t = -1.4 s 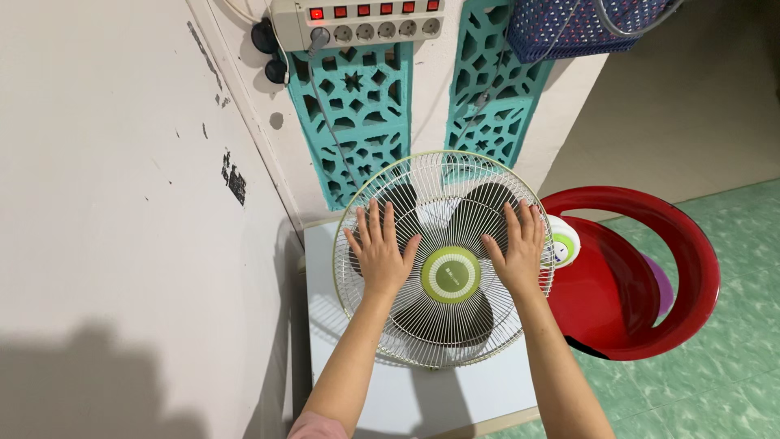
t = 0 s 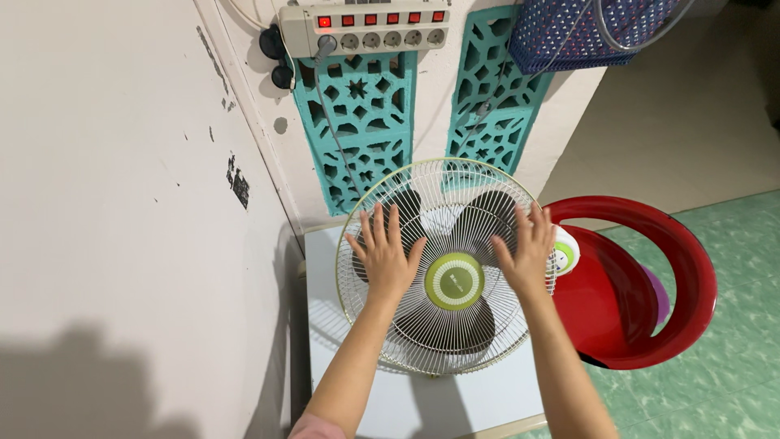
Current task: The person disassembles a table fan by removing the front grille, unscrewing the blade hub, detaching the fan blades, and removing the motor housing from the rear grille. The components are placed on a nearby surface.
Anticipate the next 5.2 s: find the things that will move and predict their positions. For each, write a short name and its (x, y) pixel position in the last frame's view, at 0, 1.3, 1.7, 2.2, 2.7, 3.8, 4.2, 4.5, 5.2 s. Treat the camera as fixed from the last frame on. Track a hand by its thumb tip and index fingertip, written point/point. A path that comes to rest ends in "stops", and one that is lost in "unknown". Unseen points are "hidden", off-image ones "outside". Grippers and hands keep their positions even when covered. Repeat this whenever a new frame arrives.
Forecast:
green plastic rim ring: (446, 266) (437, 288) (438, 288) (445, 291) (443, 294) (435, 288) (445, 275) (456, 253) (467, 252)
white front grille with green badge: (453, 280) (453, 280) (453, 280) (451, 299) (447, 308) (456, 306) (456, 306) (456, 306) (461, 301)
left hand: (425, 239)/(393, 207) (404, 162)/(395, 178) (408, 166)/(393, 184) (415, 166)/(405, 176) (420, 179)/(412, 169) (417, 169)/(411, 165) (387, 186)/(368, 159) (326, 215)/(346, 203) (385, 238)/(361, 228)
right hand: (493, 235)/(520, 203) (488, 170)/(496, 185) (482, 174)/(496, 187) (492, 164)/(503, 175) (502, 170)/(509, 176) (535, 328)/(541, 312) (551, 326)/(550, 312) (555, 322)/(553, 309) (562, 319)/(558, 309)

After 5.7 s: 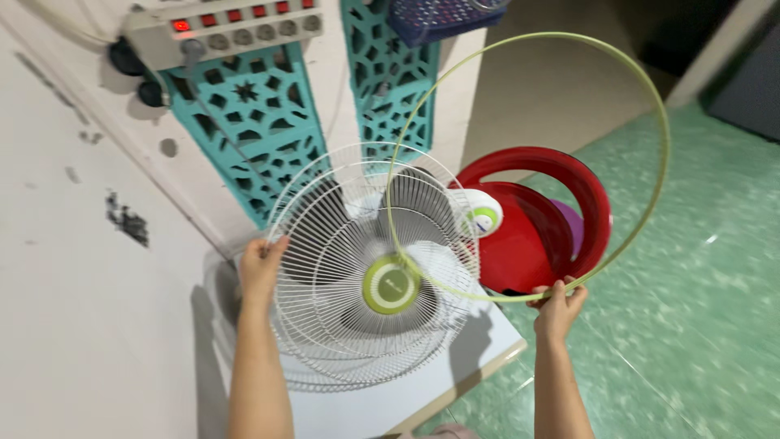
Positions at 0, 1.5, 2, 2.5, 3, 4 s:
green plastic rim ring: (528, 167) (540, 208) (551, 213) stops
white front grille with green badge: (391, 284) (427, 257) (456, 237) (550, 197) (588, 189) (606, 178)
white fan body with rear grille: (372, 271) (372, 271) (372, 271) (372, 271) (386, 247) (354, 269)
black three-blade propeller: (375, 267) (375, 267) (375, 267) (375, 267) (389, 250) (354, 273)
round grey hub nut: hidden hidden hidden (405, 240) (390, 250) (354, 274)
left hand: (284, 241)/(276, 253) (292, 241)/(303, 258) (328, 222)/(338, 241) (345, 181)/(317, 163) (286, 238)/(284, 243) (258, 303)/(263, 306)
right hand: (561, 282)/(567, 279) (588, 254)/(620, 234) (569, 223)/(551, 223) (651, 236)/(627, 221) (655, 261)/(633, 248) (684, 269)/(657, 254)

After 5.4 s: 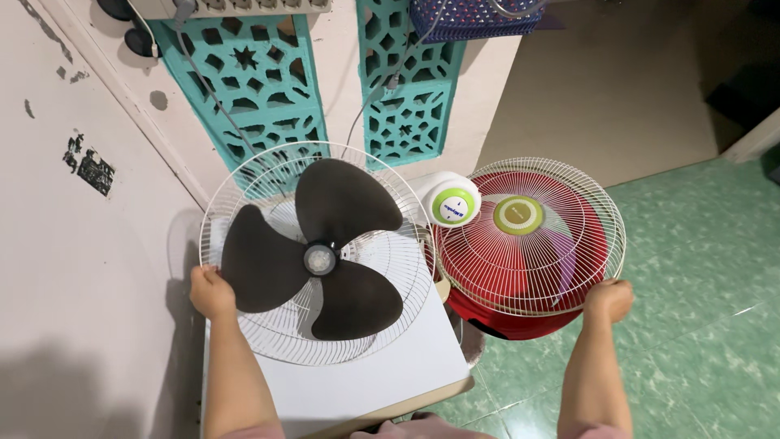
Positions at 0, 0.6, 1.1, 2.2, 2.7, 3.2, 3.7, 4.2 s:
white fan body with rear grille: (317, 254) (320, 247) (326, 248) (296, 262) (305, 256) (298, 255) (264, 267) (259, 273)
black three-blade propeller: (319, 260) (323, 252) (326, 251) (303, 267) (316, 259) (315, 256) (284, 268) (285, 268)
round grey hub nut: (319, 260) (323, 252) (326, 251) (305, 266) (319, 260) (321, 255) (292, 267) (295, 267)
left hand: (206, 264)/(212, 268) (227, 233)/(192, 231) (291, 161)/(265, 131) (165, 232)/(165, 232) (190, 216)/(194, 199) (199, 217)/(201, 194) (157, 226)/(160, 206) (275, 282)/(260, 245)
right hand: (614, 275)/(615, 284) (592, 276)/(608, 254) (428, 254)/(437, 234) (391, 208)/(386, 186) (397, 212)/(405, 190) (351, 244)/(353, 229) (284, 282)/(291, 260) (283, 281)/(294, 261)

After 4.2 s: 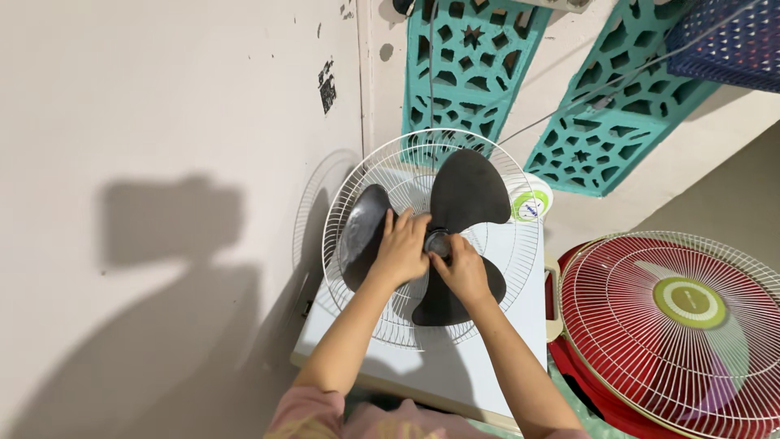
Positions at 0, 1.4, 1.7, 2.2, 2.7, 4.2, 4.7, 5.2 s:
left hand: (425, 253)/(426, 216) (417, 282)/(421, 230) (420, 279)/(421, 232) (418, 270)/(418, 239) (413, 204)/(395, 188) (396, 215)/(370, 179) (386, 229)/(398, 192) (397, 231)/(392, 194)
right hand: (432, 255)/(448, 242) (434, 259)/(444, 240) (430, 254)/(447, 250) (436, 256)/(455, 248) (447, 262)/(450, 240) (470, 268)/(463, 257) (451, 264)/(455, 240) (438, 255)/(456, 246)

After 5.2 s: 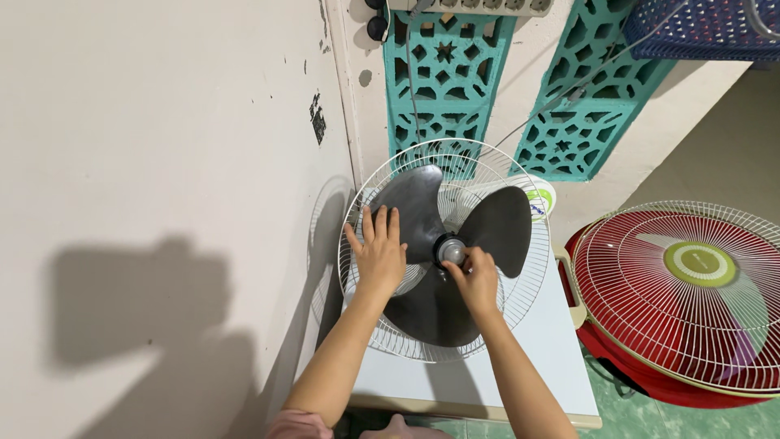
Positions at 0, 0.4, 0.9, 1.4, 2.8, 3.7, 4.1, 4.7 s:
left hand: (403, 245)/(393, 210) (397, 254)/(378, 215) (410, 251)/(399, 244) (427, 267)/(418, 230) (402, 242)/(397, 211) (430, 285)/(409, 284) (438, 229)/(444, 213) (413, 247)/(416, 239)

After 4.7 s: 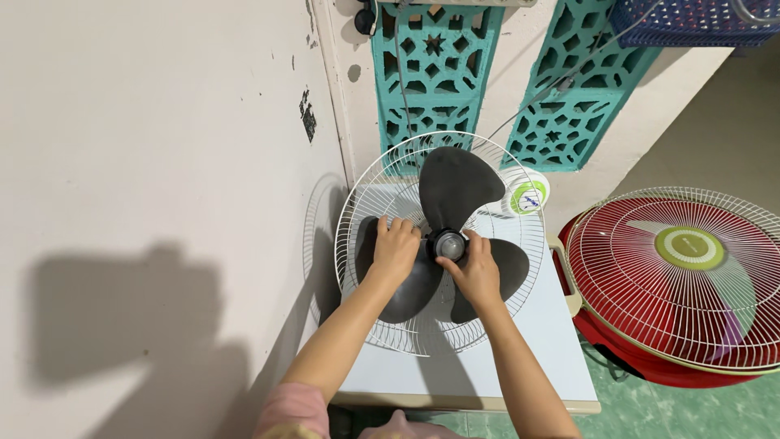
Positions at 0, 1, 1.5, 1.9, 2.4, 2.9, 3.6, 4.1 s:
left hand: (410, 242)/(412, 234) (407, 254)/(409, 253) stops
right hand: (442, 260)/(462, 237) (453, 261)/(450, 239) (442, 247)/(469, 258) (453, 261)/(453, 239) (440, 250)/(467, 257) (450, 258)/(454, 240) (457, 258)/(449, 240) (445, 237)/(466, 255)

